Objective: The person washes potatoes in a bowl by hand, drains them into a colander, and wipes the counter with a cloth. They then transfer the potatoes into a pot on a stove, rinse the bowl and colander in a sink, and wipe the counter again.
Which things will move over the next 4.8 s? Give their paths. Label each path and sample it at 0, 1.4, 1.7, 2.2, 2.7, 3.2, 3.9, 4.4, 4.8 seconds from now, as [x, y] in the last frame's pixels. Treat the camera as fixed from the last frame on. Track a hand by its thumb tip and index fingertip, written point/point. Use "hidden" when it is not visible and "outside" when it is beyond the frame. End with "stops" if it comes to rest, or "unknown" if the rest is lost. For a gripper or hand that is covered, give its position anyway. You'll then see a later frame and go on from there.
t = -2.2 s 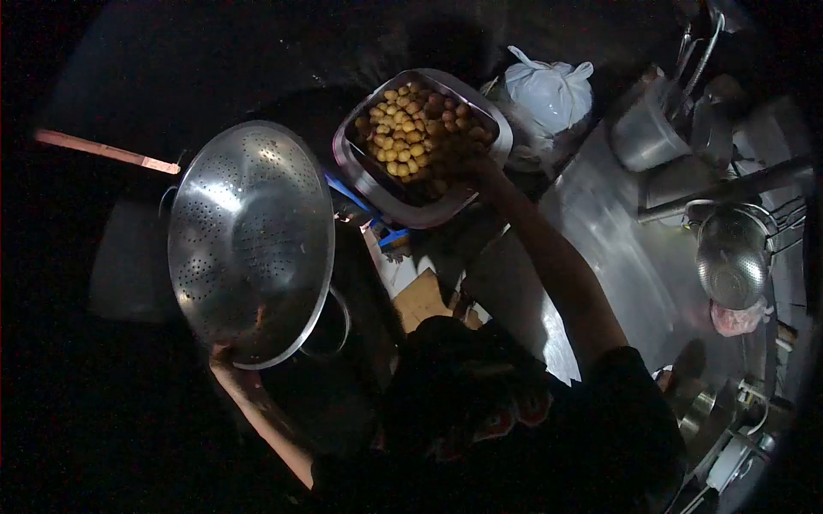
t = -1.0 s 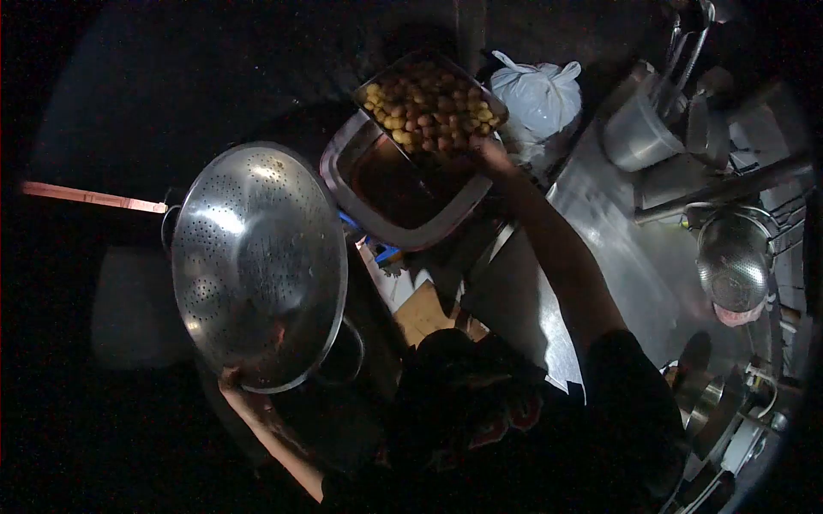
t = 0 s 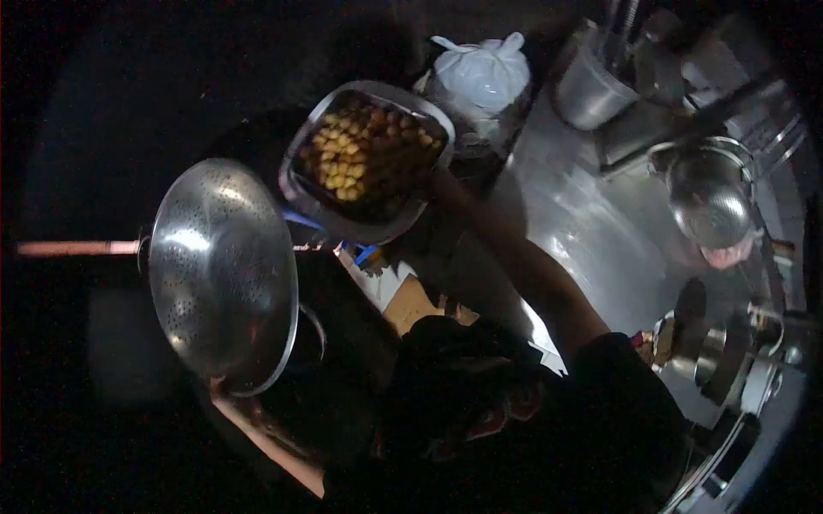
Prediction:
perforated steel colander: [224, 275] [461, 245] [593, 311] [720, 444] [691, 477] [723, 442] [734, 388] [727, 383] [737, 337]
rectangular metal tray of potatoes: [366, 154] [507, 286] stops
small steel bowl: [707, 356] [707, 356] [707, 356] [707, 356] [728, 331] [734, 304] [714, 291] stops
left hand: [223, 368]/[221, 350] [357, 328]/[361, 311] [505, 330]/[497, 304] [705, 383]/[692, 347] [710, 360]/[717, 340] [709, 330]/[716, 319] [676, 382]/[677, 370] [744, 364]/[743, 355] [733, 356]/[732, 348]
right hand: [415, 185]/[410, 179] [568, 324]/[568, 305] [660, 396]/[642, 371] [684, 493]/[687, 483] [672, 501]/[673, 496] [712, 473]/[711, 469] [732, 424]/[731, 420] [738, 411]/[737, 407] [740, 378]/[742, 370]

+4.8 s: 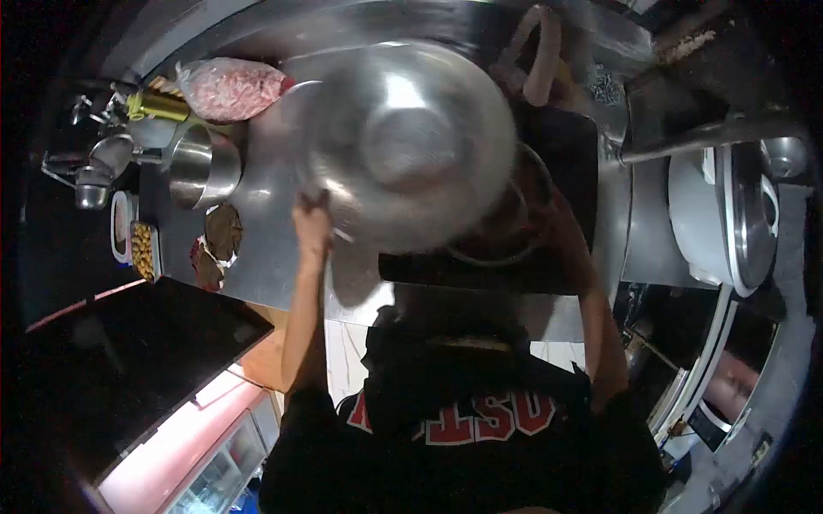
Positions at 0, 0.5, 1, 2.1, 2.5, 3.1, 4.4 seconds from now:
perforated steel colander: [406, 145] [322, 105] stops
large steel basin: [502, 218] [485, 203] [484, 202] [484, 204] [495, 204] [498, 211] [504, 261]
batch of small yellow potatoes: [484, 199] [484, 199] [488, 199] [490, 201] [502, 204] [505, 216] [508, 283]
left hand: [322, 194]/[318, 183] [319, 196]/[324, 192] [440, 155]/[444, 154] [417, 153]/[412, 153] [416, 143]/[416, 140] [420, 140]/[418, 138] [419, 169]/[412, 149]
right hand: [544, 216]/[544, 196] [535, 235]/[537, 231] [538, 225]/[541, 225] [567, 214]/[558, 214] [592, 214]/[576, 220] [602, 234]/[585, 237] [608, 297]/[592, 296]

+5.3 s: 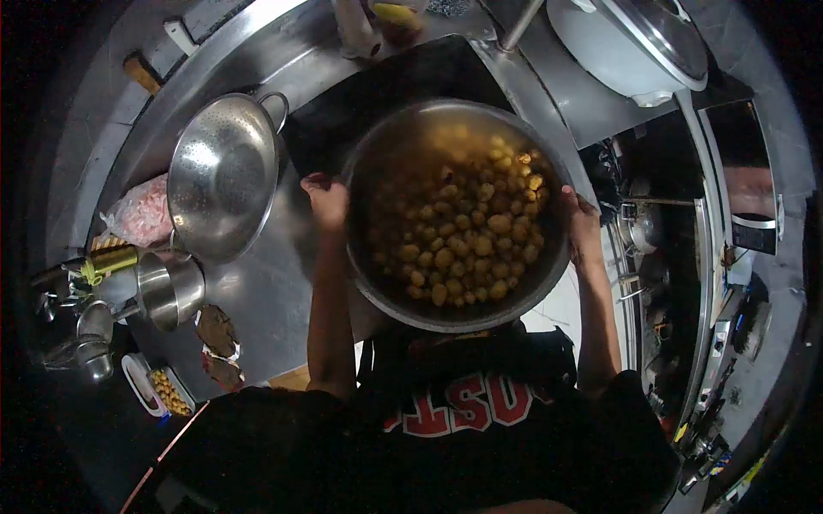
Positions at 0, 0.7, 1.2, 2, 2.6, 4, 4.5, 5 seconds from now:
perforated steel colander: [224, 177] [224, 177] [224, 177] [224, 177] [224, 177] [411, 167] [439, 156] [439, 156]
large steel basin: [458, 216] [463, 229] [463, 223] [563, 169] stops
batch of small yellow potatoes: [464, 226] [464, 235] [474, 223] [560, 168] [557, 166] [554, 168] [558, 170] [580, 165]
left hand: [337, 174]/[320, 171] [347, 183]/[326, 181] [344, 167]/[330, 168] [486, 94]/[465, 79] [234, 230]/[239, 227] [395, 180]/[387, 172] [522, 133]/[513, 135] [571, 154]/[577, 144]
right hand: [568, 184]/[557, 191] [574, 197]/[567, 204] [577, 220]/[560, 227] [640, 195]/[634, 203] [639, 193]/[632, 194] [641, 191]/[646, 186] [612, 165]/[595, 171] [620, 148]/[597, 152]

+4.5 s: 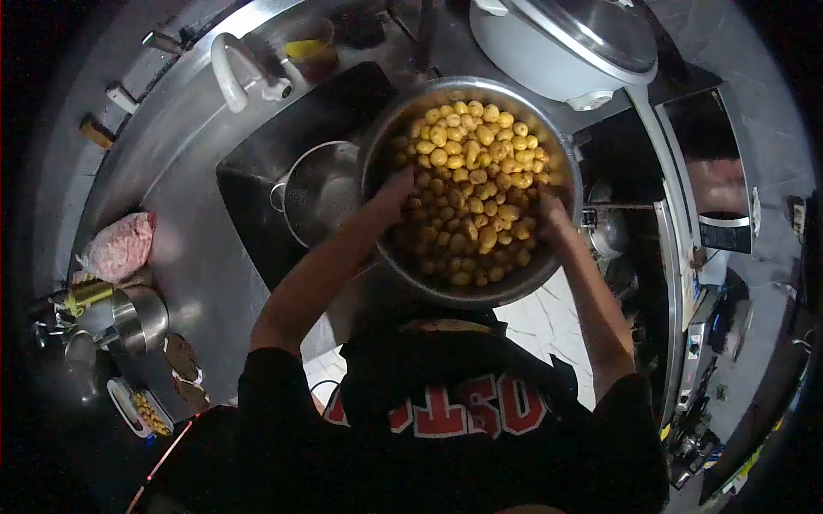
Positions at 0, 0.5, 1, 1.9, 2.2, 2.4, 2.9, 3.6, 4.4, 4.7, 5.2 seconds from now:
left hand: [420, 160]/[418, 161] [465, 179]/[477, 165] [414, 183]/[424, 177] [444, 166]/[454, 147] [427, 133]/[430, 136] [447, 136]/[460, 149] [475, 163]/[498, 142] [446, 186]/[457, 163] [413, 140]/[418, 139] [445, 159]/[450, 153] [503, 148]/[517, 154]
right hand: [539, 178]/[523, 186] [523, 165]/[506, 170] [534, 201]/[518, 208] [556, 174]/[547, 170] [527, 165]/[507, 169] [507, 160]/[484, 161] [530, 151]/[518, 148] [511, 181]/[479, 182] [561, 177]/[548, 178] [518, 166]/[493, 172] [532, 149]/[515, 149]

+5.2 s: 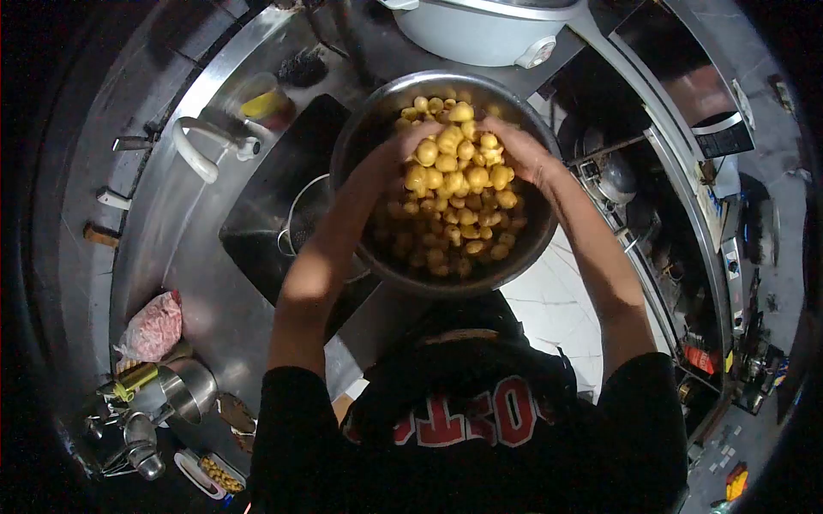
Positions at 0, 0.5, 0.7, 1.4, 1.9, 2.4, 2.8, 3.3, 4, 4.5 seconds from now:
batch of small yellow potatoes: [451, 177] [446, 179] [447, 179] [438, 191] [442, 185] [446, 184] [439, 190] [441, 184] [443, 183] [445, 179]
left hand: [451, 132]/[468, 132] [383, 141]/[390, 145] [403, 134]/[416, 137] [407, 170]/[431, 116] [404, 219]/[406, 188] [432, 156]/[446, 160] [406, 174]/[412, 145] [390, 183]/[420, 186] [414, 175]/[417, 155] [418, 166]/[425, 154]
right hand: [481, 121]/[469, 128] [512, 133]/[503, 141] [488, 131]/[469, 146] [483, 107]/[466, 108] [497, 173]/[480, 186] [483, 144]/[455, 157] [499, 142]/[495, 140] [490, 172]/[469, 187] [494, 163]/[487, 144] [487, 145]/[464, 159]

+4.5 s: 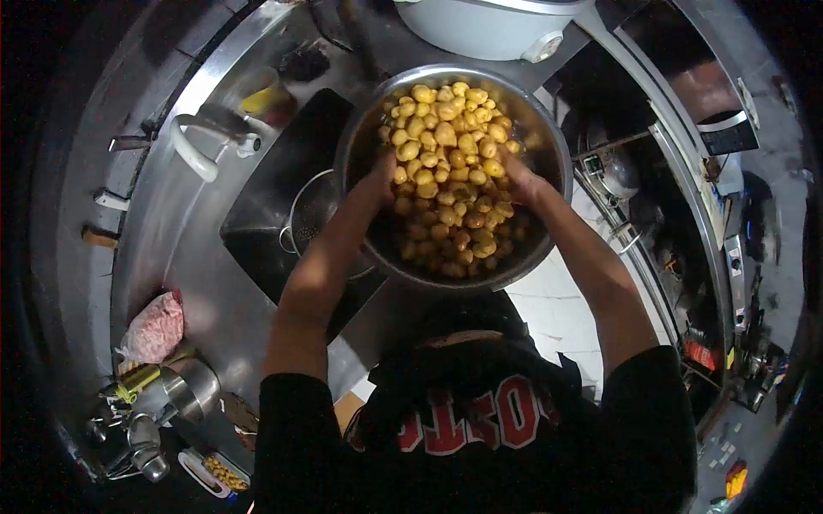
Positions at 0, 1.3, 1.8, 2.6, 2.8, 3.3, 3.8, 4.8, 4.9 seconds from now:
large steel basin: [454, 177] [448, 183] [448, 182] [471, 184] [471, 188] [493, 203] [509, 203] [455, 177] [444, 173]
batch of small yellow potatoes: [451, 175] [438, 183] [436, 188] [467, 194] [463, 200] [462, 212] [483, 218] [422, 195] [411, 194]
left hand: [425, 161]/[431, 149] [366, 209]/[354, 176] [334, 196]/[329, 190] [347, 227]/[339, 220] [353, 234]/[338, 227] [368, 250]/[360, 248] [383, 256]/[385, 250] [350, 237]/[388, 238] [351, 234]/[387, 237]
right hand: [493, 140]/[470, 154] [546, 164]/[551, 143] [552, 151]/[545, 138] [564, 120]/[555, 110] [566, 114]/[553, 101] [586, 103]/[574, 91] [593, 103]/[569, 77] [451, 54]/[439, 46] [427, 59]/[421, 55]

